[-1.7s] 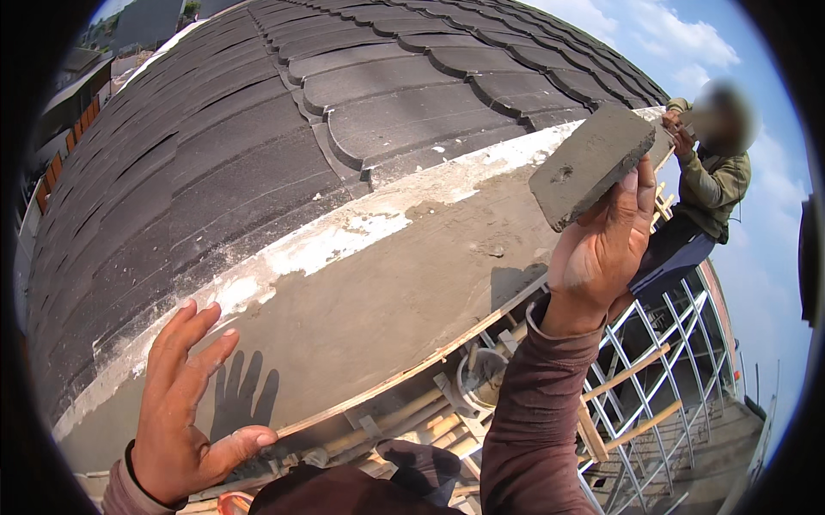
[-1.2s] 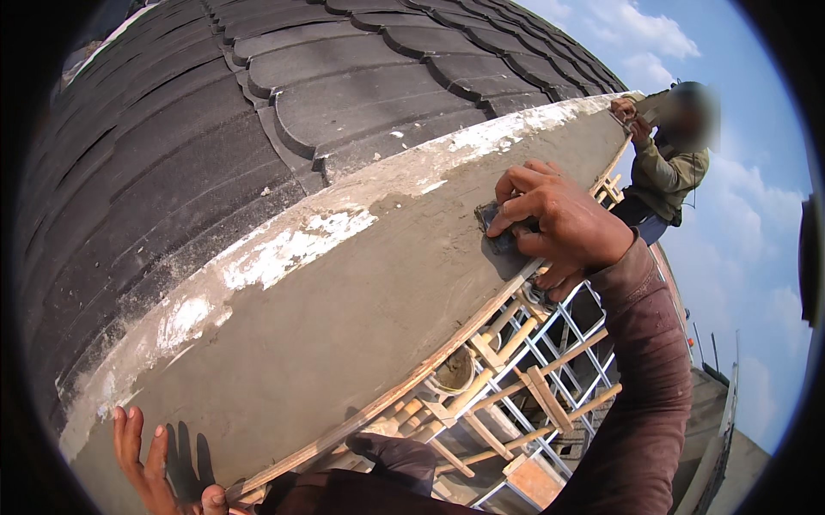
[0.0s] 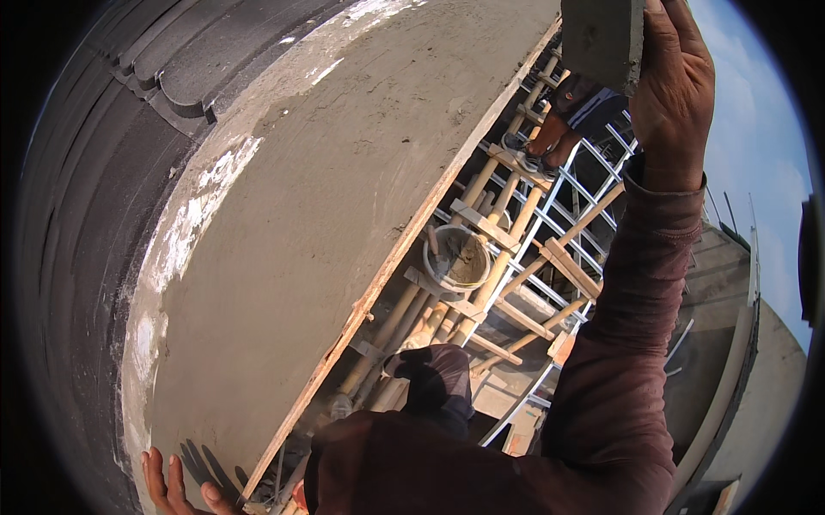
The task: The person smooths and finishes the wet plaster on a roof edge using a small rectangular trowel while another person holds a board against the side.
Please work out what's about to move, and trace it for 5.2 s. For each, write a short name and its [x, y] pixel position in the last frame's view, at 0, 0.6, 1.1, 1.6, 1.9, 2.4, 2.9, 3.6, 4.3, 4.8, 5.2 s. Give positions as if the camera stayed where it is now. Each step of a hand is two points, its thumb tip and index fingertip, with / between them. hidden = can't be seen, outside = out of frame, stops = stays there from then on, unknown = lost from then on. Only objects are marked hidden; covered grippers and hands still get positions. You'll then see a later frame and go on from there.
small rectangular trowel with wooden handle: [601, 36] [472, 277] [450, 280] [457, 277] [457, 277] [463, 277] [452, 290] [494, 231] [472, 87] [479, 89] [369, 94]
left hand: [201, 481]/[170, 455] [172, 493]/[135, 429] [227, 242]/[196, 226] [240, 210]/[211, 202] [243, 207]/[214, 199] [224, 228]/[193, 217] [222, 227]/[191, 217] [149, 452]/[124, 428] [150, 438]/[146, 386] [392, 55]/[462, 91] [345, 85]/[348, 42]
right hand: [634, 16]/outside [469, 285]/[467, 283] [458, 267]/[456, 267] [457, 272]/[462, 273] [456, 276]/[460, 275] [465, 269]/[466, 272] [450, 287]/[454, 285] [509, 235]/[492, 220] [497, 120]/[500, 24] [512, 125]/[489, 28] [563, 80]/[524, 56]

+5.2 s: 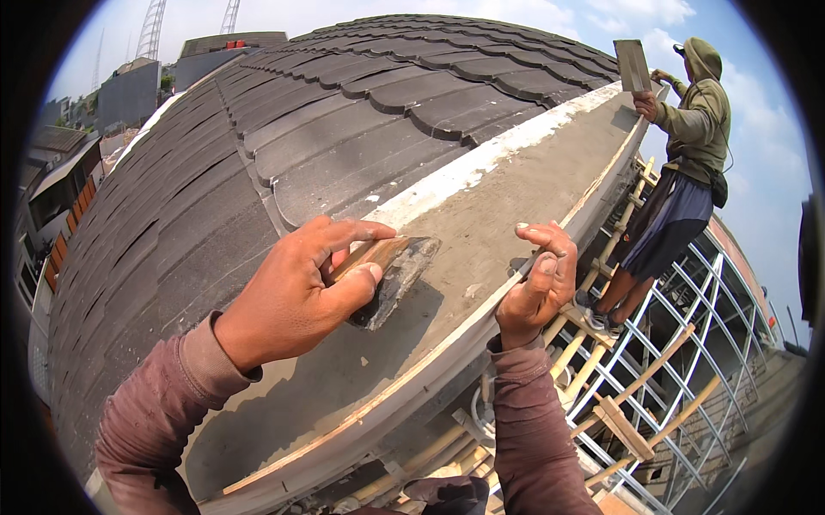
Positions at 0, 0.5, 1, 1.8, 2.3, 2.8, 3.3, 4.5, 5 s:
small rectangular trowel with wooden handle: [389, 278] [419, 319] [473, 282] [307, 352] [311, 362] [329, 340] [460, 254] [422, 285] [312, 333]
left hand: [370, 273]/[384, 234] [393, 348]/[422, 312] [450, 301]/[474, 267] [295, 369]/[323, 330] [294, 380]/[321, 345] [315, 348]/[339, 321] [447, 242]/[462, 220] [408, 280]/[424, 256] [313, 344]/[318, 316]
right hand: [551, 261]/[526, 239] [536, 263]/[516, 263] [521, 263]/[511, 264] [527, 271]/[517, 268] [518, 268]/[512, 269] [512, 268]/[510, 271] [506, 264]/[505, 269] [512, 262]/[509, 263] [522, 265]/[514, 260]

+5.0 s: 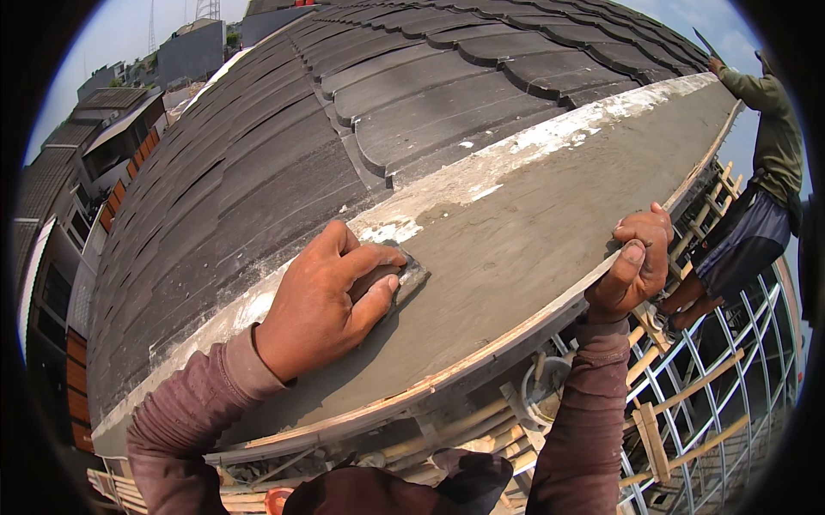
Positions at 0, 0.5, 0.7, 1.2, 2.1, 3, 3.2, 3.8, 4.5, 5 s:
small rectangular trowel with wooden handle: [391, 282] [433, 313] [369, 295] [408, 340] [438, 311] [465, 275] [426, 244] [431, 280] [502, 256] [452, 247]
left hand: [389, 294]/[400, 264] [411, 330]/[429, 302] [374, 313]/[391, 285] [390, 364]/[410, 335] [438, 315]/[457, 286] [455, 291]/[475, 262] [426, 240]/[434, 217] [433, 281]/[447, 256] [502, 259]/[519, 238] [451, 246]/[464, 227]
right hand: [631, 243]/[620, 236] [632, 243]/[621, 235] [630, 241]/[621, 236] [632, 240]/[623, 239] [619, 242]/[615, 245] [619, 239]/[614, 242] [620, 240]/[615, 245] [619, 244]/[614, 250] [614, 237]/[611, 245] [617, 245]/[613, 253]

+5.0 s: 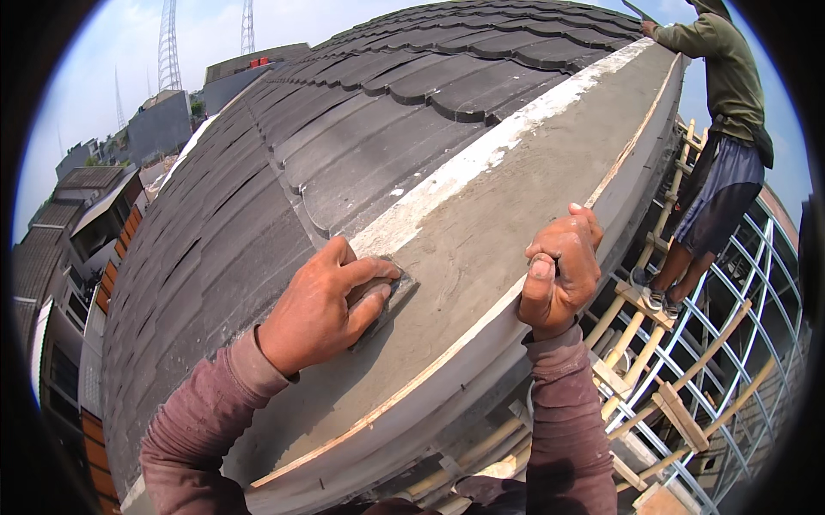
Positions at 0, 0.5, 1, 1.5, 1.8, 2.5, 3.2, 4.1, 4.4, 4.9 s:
small rectangular trowel with wooden handle: [380, 296] [422, 249] [466, 264] [427, 309] [446, 272] [409, 259] [377, 309] [390, 267] [352, 297] [375, 294]
left hand: [378, 296]/[389, 275] [426, 246]/[435, 224] [464, 265]/[477, 239] [416, 317]/[433, 290] [438, 275]/[450, 250] [410, 253]/[415, 234] [378, 321]/[392, 299] [387, 265]/[394, 242] [346, 295]/[354, 273] [368, 296]/[379, 274]

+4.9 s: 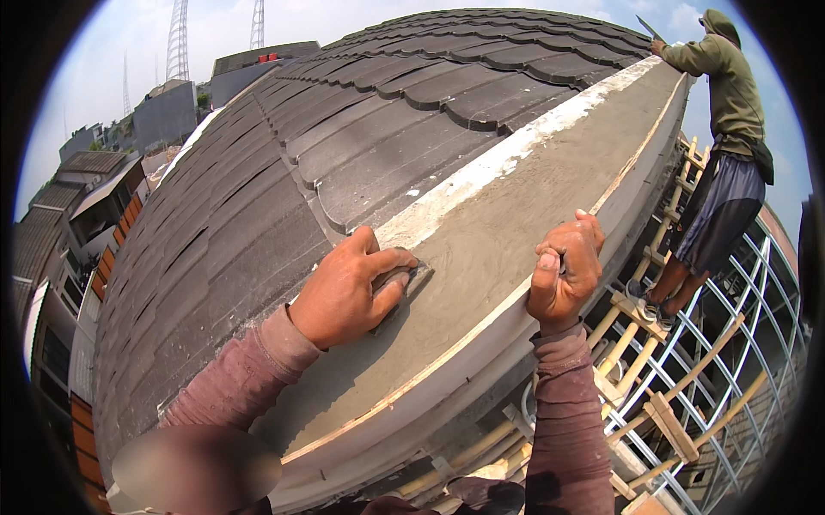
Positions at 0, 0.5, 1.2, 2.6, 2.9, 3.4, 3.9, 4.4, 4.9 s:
small rectangular trowel with wooden handle: [400, 286] [452, 307] [443, 290] [431, 261] [391, 277] [475, 233] [494, 263] [454, 283] [406, 276]
left hand: [393, 287]/[404, 267] [447, 321]/[466, 297] [441, 302]/[458, 275] [430, 261]/[441, 240] [392, 272]/[402, 254] [468, 231]/[481, 212] [487, 262]/[503, 245] [444, 292]/[464, 271] [411, 291]/[422, 267]

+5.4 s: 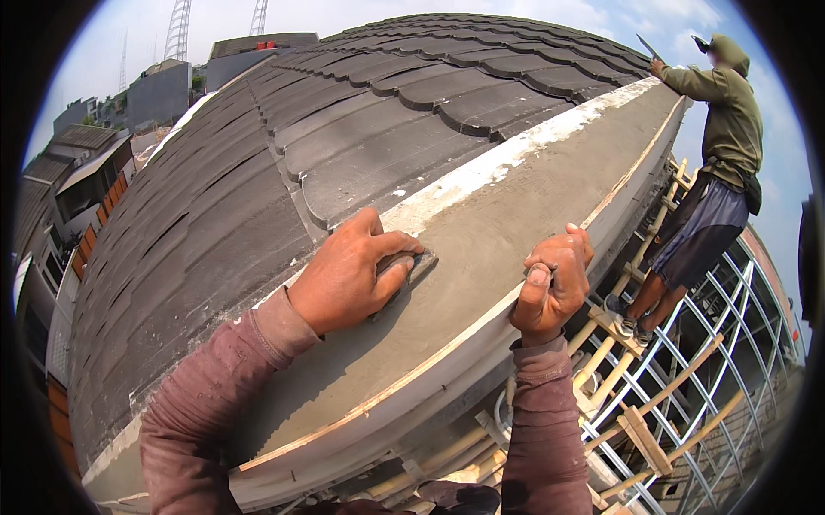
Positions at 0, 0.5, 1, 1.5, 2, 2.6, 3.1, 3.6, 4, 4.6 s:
small rectangular trowel with wooden handle: [402, 272] [422, 319] [197, 393] [204, 417] [462, 189] [509, 237] [410, 276] [461, 263] [457, 247] [506, 228]
left hand: [402, 268]/[416, 249] [403, 330]/[422, 304] [164, 397]/[174, 364] [172, 422]/[189, 379] [202, 463]/[191, 420] [246, 509]/[242, 479] [242, 494]/[242, 475] stops
right hand: [533, 263]/[532, 269] [539, 263]/[532, 262] [551, 257]/[545, 251] [205, 368]/[203, 400] [457, 159]/[459, 140] [500, 228]/[500, 209] [415, 278]/[410, 255] [467, 264]/[458, 240] [465, 248]/[451, 226] [502, 220]/[503, 201]

